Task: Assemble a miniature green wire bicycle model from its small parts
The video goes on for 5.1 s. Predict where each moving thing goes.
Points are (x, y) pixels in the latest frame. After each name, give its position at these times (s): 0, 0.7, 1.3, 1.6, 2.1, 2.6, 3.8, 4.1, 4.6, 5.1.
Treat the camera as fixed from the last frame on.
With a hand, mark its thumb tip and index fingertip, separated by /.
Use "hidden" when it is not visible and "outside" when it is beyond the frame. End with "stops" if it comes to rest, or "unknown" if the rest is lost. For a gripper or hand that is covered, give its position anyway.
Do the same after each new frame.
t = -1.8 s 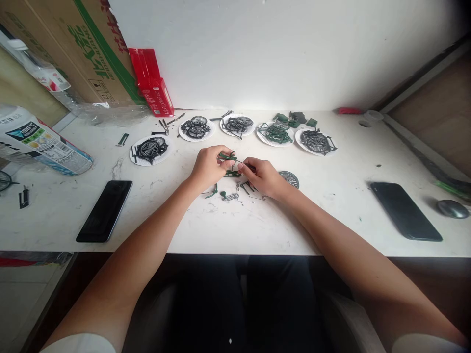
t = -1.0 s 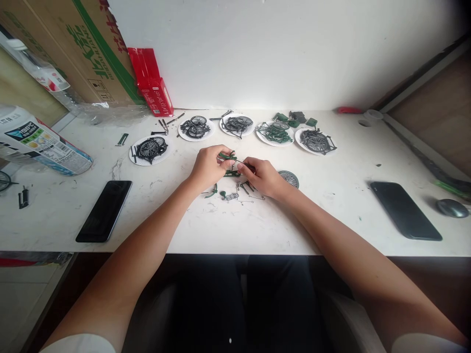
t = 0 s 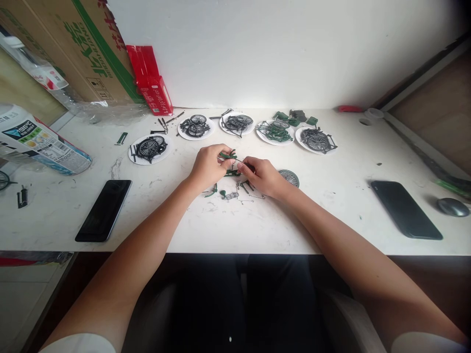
right hand: (237, 164)/(240, 174) (238, 163)/(240, 175) (240, 159)/(245, 165) (242, 157)/(245, 164) (243, 155)/(245, 166) (242, 157)/(249, 162) (244, 153)/(245, 168) (249, 149)/(248, 166) (245, 156)/(250, 164) (244, 155)/(246, 166)

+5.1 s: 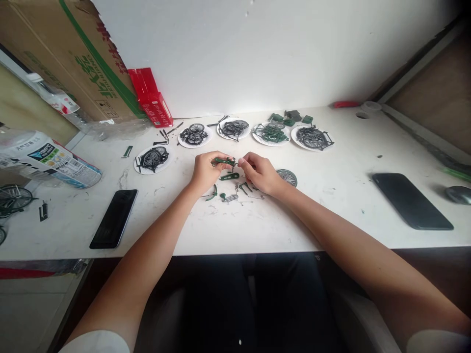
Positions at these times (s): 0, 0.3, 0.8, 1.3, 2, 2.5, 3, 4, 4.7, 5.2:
green miniature bicycle frame: (224, 161) (222, 161) (221, 161) (225, 162) (231, 158) (229, 146) (228, 148) (209, 148) stops
small screwdriver: (243, 164) (243, 164) (245, 163) (250, 163) (252, 160) (256, 153) (255, 156) (268, 155) (276, 156) (265, 154)
miniature spoked wheel: (287, 177) (287, 177) (287, 177) (287, 177) (287, 177) (287, 177) (287, 177) (287, 177) (268, 166) (257, 161)
miniature spoked wheel: hidden hidden hidden hidden hidden hidden hidden hidden (271, 170) (262, 169)
left hand: (231, 164)/(231, 160) (231, 165)/(230, 160) (230, 163)/(229, 159) (233, 163)/(233, 161) (234, 161)/(232, 151) (227, 151)/(202, 134) (226, 150)/(222, 145) (223, 149)/(214, 143) (226, 151)/(218, 148) (226, 152)/(217, 147)
right hand: (237, 158)/(242, 168) (237, 161)/(243, 167) (236, 159)/(240, 170) (237, 159)/(240, 166) (239, 156)/(241, 161) (245, 151)/(244, 154) (242, 154)/(242, 156) (257, 167)/(264, 161) (262, 166)/(271, 160) (252, 160)/(262, 159)

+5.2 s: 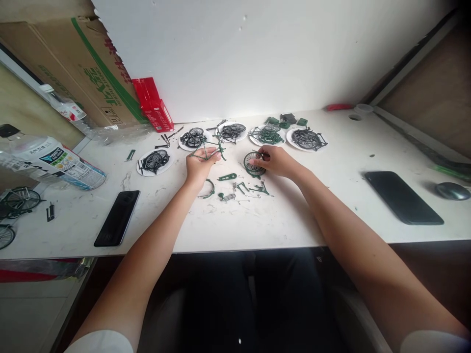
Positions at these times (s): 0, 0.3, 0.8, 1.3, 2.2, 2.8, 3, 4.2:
green miniature bicycle frame: (210, 151) (210, 150) (209, 151) (210, 150) (212, 150) (218, 152) (218, 151) (223, 153)
small screwdriver: (262, 155) (263, 148) (257, 155) (254, 159) stops
miniature spoked wheel: (254, 162) (250, 152) (241, 157) (237, 158) (233, 155) (238, 159) stops
left hand: (224, 154)/(216, 149) (225, 154)/(217, 148) (222, 152)/(216, 147) (224, 152)/(217, 148) (229, 154)/(224, 150) (234, 158)/(230, 153) (234, 158)/(229, 153) (234, 162)/(234, 164)
right hand: (249, 161)/(259, 160) (253, 150)/(258, 155) (246, 161)/(248, 161) (237, 163)/(248, 165) (243, 159)/(244, 153) (237, 156)/(246, 165) (236, 156)/(249, 167) (239, 156)/(252, 165)

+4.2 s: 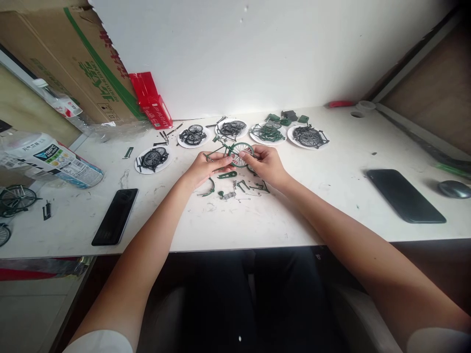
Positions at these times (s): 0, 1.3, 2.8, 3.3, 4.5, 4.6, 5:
green miniature bicycle frame: (222, 150) (211, 146) (216, 148) (218, 149) (221, 150) stops
small screwdriver: (254, 154) (251, 166) (249, 159) stops
miniature spoked wheel: (241, 154) (225, 145) (233, 148) (234, 150) stops
left hand: (234, 159)/(234, 161) (226, 147)/(221, 152) (232, 150)/(226, 156) (233, 152)/(228, 156) (238, 156)/(232, 157) (238, 157)/(233, 157) (239, 162)/(234, 157)
right hand: (239, 153)/(252, 162) (236, 174)/(244, 175) (241, 156)/(245, 160) (241, 157)/(243, 160) (240, 154)/(244, 160) (240, 154)/(244, 160) (240, 155)/(244, 154)

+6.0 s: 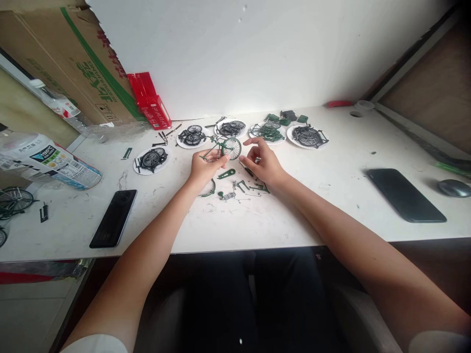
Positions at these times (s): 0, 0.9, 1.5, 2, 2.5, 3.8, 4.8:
green miniature bicycle frame: (216, 149) (214, 148) (215, 148) (215, 148) (219, 152) (226, 155) (226, 156)
small screwdriver: (254, 160) (248, 169) (247, 176) (244, 173) (250, 160) stops
right hand: (239, 158)/(243, 149) (232, 180)/(235, 178) (233, 194)/(232, 189) (231, 178)/(234, 181) (236, 159)/(235, 160) (243, 158)/(242, 158) (239, 159)/(240, 161)

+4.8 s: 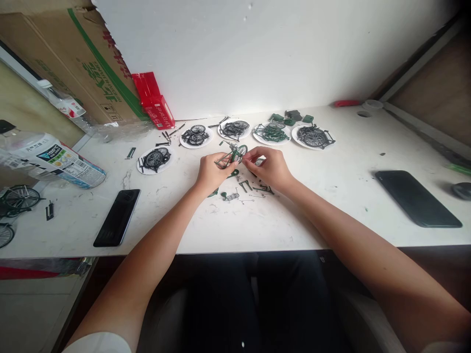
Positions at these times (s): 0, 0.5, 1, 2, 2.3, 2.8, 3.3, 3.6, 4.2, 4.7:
small screwdriver: (258, 161) (259, 160) (259, 161) (257, 162) (253, 166) stops
right hand: (243, 160)/(244, 161) (243, 159)/(245, 157) (239, 160)/(245, 159) (242, 154)/(246, 163) (245, 149)/(247, 165) (241, 155)/(247, 162) (242, 153)/(249, 165) stops

